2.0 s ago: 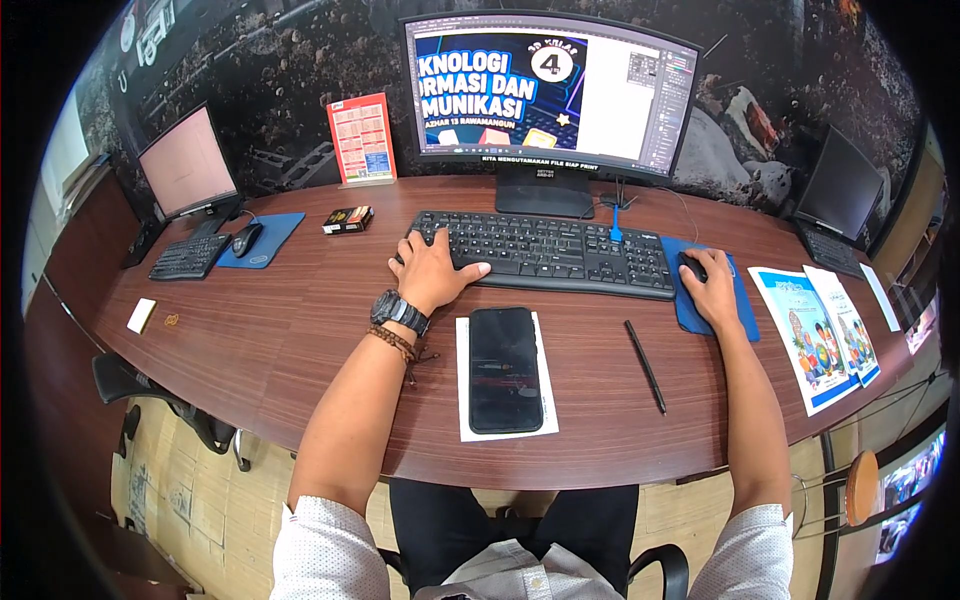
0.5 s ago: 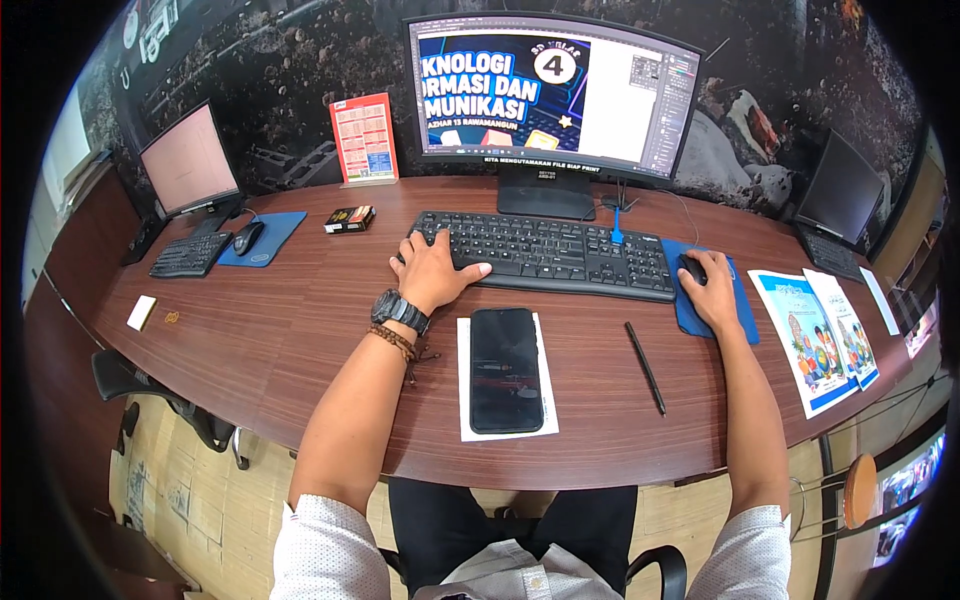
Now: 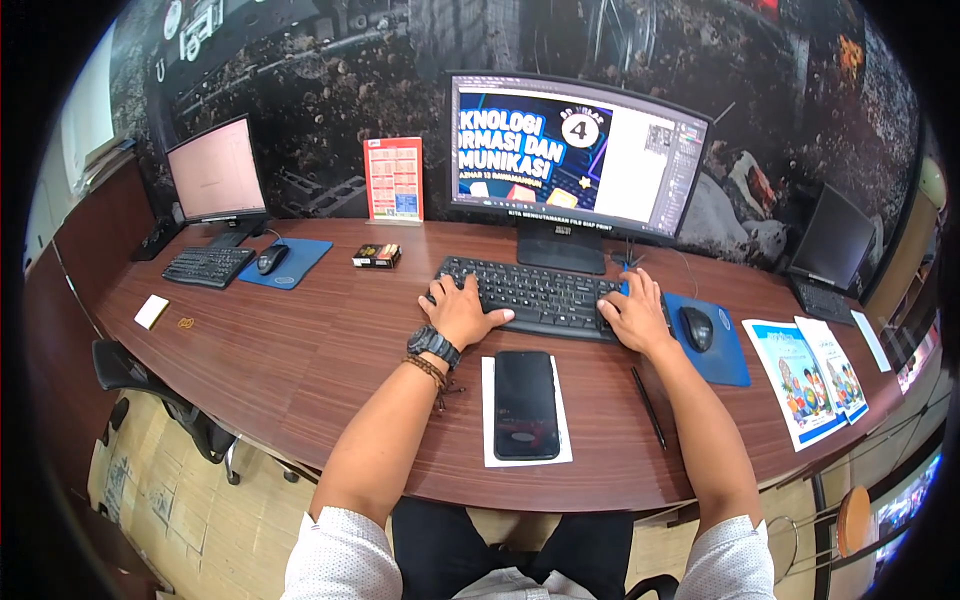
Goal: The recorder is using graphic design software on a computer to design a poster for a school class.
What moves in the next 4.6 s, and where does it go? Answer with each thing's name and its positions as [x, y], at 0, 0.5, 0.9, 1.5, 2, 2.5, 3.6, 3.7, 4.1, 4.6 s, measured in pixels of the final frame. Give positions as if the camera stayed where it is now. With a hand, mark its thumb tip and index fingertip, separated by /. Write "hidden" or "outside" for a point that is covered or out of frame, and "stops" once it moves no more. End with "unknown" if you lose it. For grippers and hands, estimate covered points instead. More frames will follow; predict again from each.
left hand: [509, 316]/[465, 276] [473, 295]/[457, 272] [452, 298]/[459, 273] [458, 297]/[457, 270] [496, 315]/[450, 269] [495, 317]/[486, 293] unknown
right hand: [602, 306]/[607, 300] [684, 319]/[690, 306] stops

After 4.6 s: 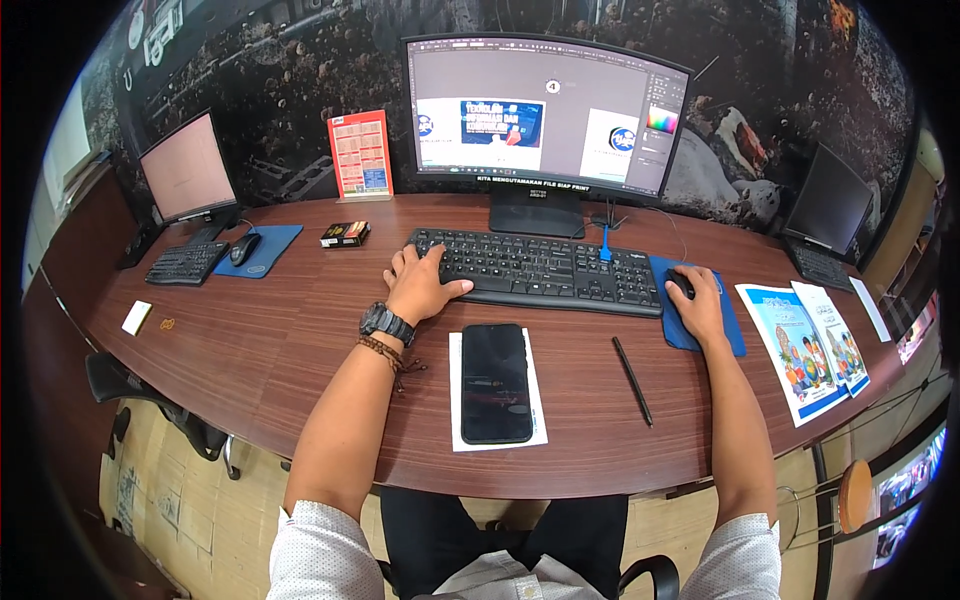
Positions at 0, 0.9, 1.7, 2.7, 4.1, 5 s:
left hand: [469, 288]/[439, 249] [470, 287]/[440, 249] [470, 288]/[440, 250] [470, 288]/[416, 252] unknown
right hand: [672, 287]/[679, 270] [672, 288]/[678, 269] [669, 289]/[674, 269] [670, 289]/[675, 269] [639, 288]/[639, 278] [674, 288]/[679, 271]

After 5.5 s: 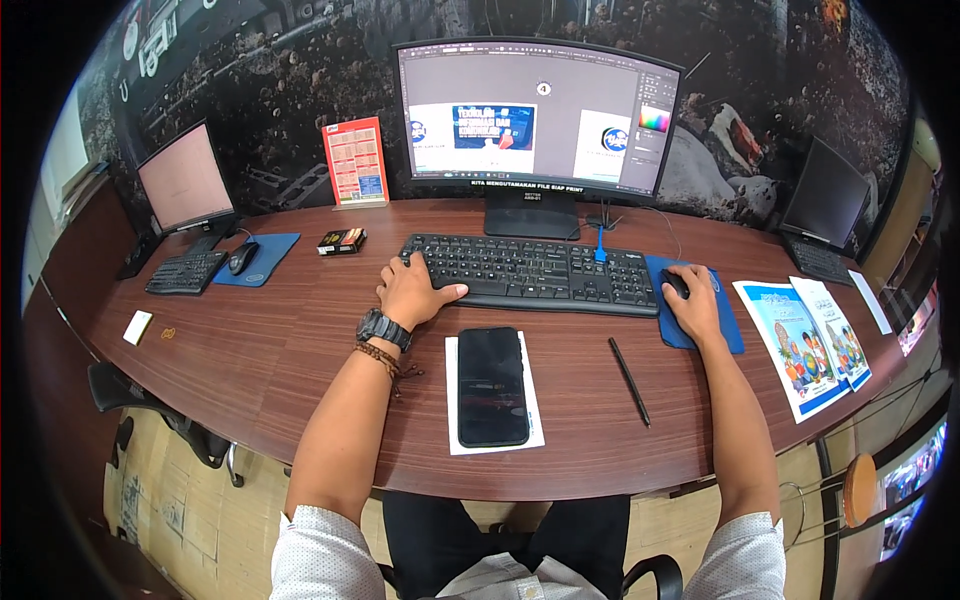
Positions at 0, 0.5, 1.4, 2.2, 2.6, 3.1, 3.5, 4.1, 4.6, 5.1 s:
left hand: [465, 291]/[414, 259] [454, 282]/[436, 255] [453, 282]/[434, 255] unknown

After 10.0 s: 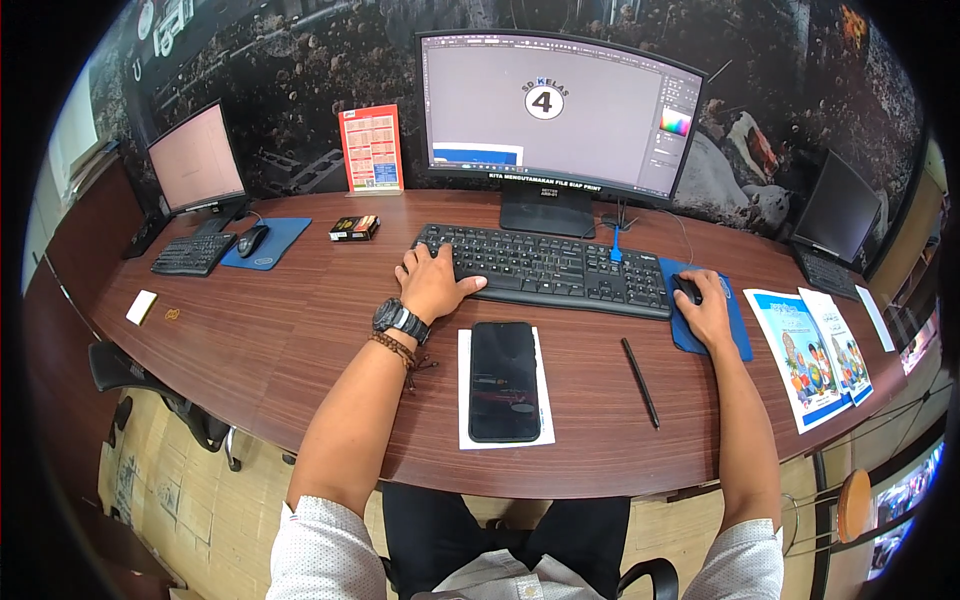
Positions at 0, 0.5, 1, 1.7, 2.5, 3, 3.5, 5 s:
right hand: [681, 295]/[685, 276] [685, 295]/[689, 278] [686, 295]/[689, 278] [685, 295]/[689, 278] [684, 295]/[688, 278] [665, 293]/[667, 272] [613, 306]/[613, 287] [651, 289]/[652, 275]

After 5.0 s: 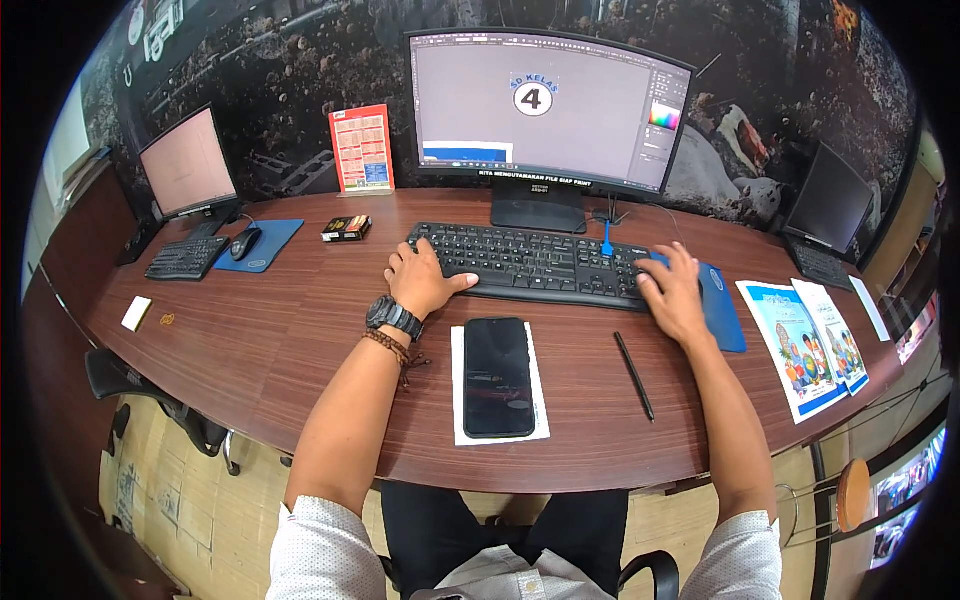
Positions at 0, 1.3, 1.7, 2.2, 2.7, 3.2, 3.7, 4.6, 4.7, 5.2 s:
right hand: [642, 282]/[643, 268] [677, 288]/[680, 270] [675, 287]/[678, 270] [676, 289]/[677, 273] [675, 286]/[678, 269] [671, 287]/[667, 277] [669, 289]/[663, 290] [674, 284]/[677, 270] stops

